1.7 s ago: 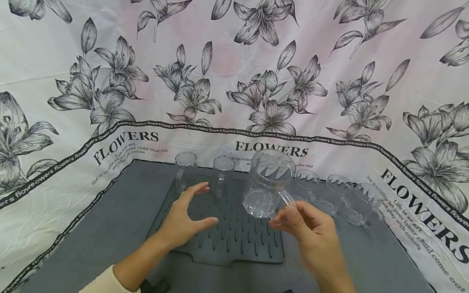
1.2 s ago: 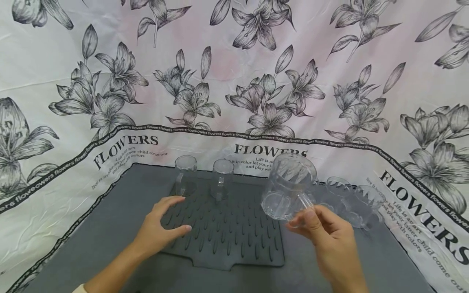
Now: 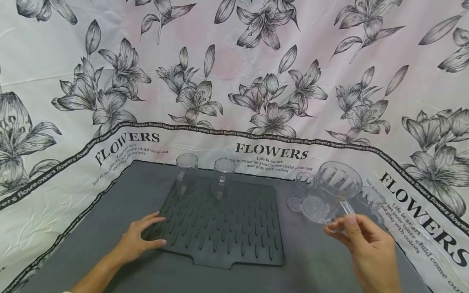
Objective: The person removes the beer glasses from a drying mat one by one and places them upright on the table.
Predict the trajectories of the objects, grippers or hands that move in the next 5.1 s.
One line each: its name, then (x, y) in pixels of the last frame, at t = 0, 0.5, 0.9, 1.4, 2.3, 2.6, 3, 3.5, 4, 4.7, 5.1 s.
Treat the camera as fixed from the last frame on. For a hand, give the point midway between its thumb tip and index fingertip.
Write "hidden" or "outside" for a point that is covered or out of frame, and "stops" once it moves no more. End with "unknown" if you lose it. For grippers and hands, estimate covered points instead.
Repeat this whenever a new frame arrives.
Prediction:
clear beer glass: (330, 193) (334, 199) (330, 204) (318, 216) (311, 228) stops
left hand: (170, 227) (171, 236) stops
right hand: (343, 219) (347, 226) (344, 228) (332, 236) (323, 243) (324, 245) (330, 244) (355, 240) (354, 237) (323, 210) (303, 197)

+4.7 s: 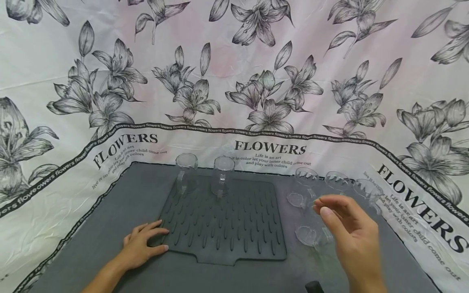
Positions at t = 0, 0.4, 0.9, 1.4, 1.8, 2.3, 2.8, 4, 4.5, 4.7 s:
clear beer glass: (223, 176) (223, 176) (223, 176) (223, 176) (223, 176) (223, 176) (223, 176) (222, 177) (228, 175) (234, 177)
right hand: (324, 203) (303, 191) (278, 177) (257, 173) (242, 176) (232, 180) (227, 183) (222, 188) (227, 187) (231, 188)

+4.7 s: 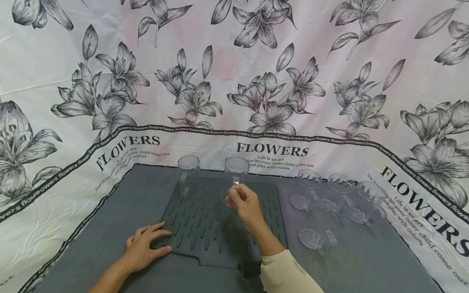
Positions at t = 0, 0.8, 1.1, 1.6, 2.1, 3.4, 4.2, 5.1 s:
clear beer glass: (236, 179) (253, 184) (267, 184) (291, 183) (296, 179) (294, 189) (286, 191) (267, 191)
right hand: (233, 191) (253, 202) (266, 203) (287, 200) (297, 199) (291, 214) (283, 217) (280, 209)

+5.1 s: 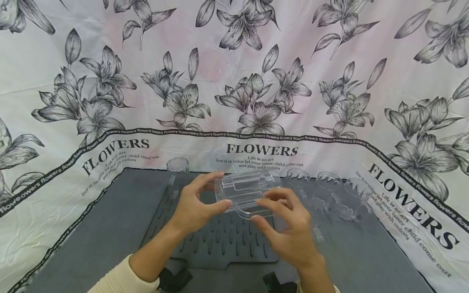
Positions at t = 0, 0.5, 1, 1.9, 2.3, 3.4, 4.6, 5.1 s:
clear beer glass: (247, 190) (239, 181) (244, 184) (242, 189) (240, 189) (274, 182) (339, 185) (358, 196)
left hand: (230, 186) (223, 183) (228, 192) (236, 200) (236, 202) (204, 205) (171, 230) (169, 237)
right hand: (261, 207) (268, 196) (264, 199) (256, 207) (254, 210) (291, 203) (355, 207) (372, 217)

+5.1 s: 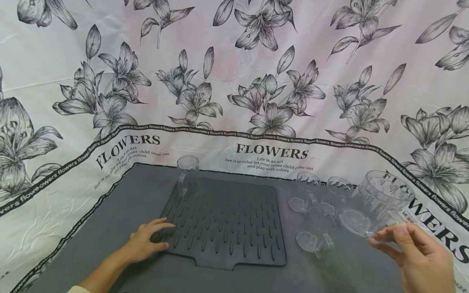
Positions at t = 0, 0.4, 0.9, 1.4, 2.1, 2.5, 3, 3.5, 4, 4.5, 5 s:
clear beer glass: (374, 203) (383, 209) (377, 220) (364, 231) (355, 238) stops
right hand: (388, 226) (398, 231) (392, 242) (380, 250) (369, 254) (368, 255) (377, 252) (426, 252) (411, 242) (366, 222) (311, 199)

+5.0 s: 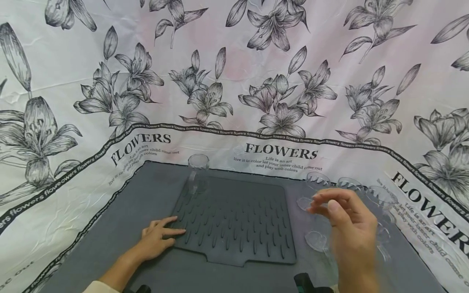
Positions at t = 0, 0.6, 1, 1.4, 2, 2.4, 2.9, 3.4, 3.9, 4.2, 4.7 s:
clear beer glass: (199, 173) (199, 173) (199, 173) (199, 173) (199, 173) (199, 173) (199, 173) (199, 172) (202, 173) (205, 171) (220, 169)
right hand: (327, 199) (260, 181) (234, 183) (219, 182) (206, 178) (199, 179) (193, 180) (194, 181) (202, 181) (205, 181) (223, 183)

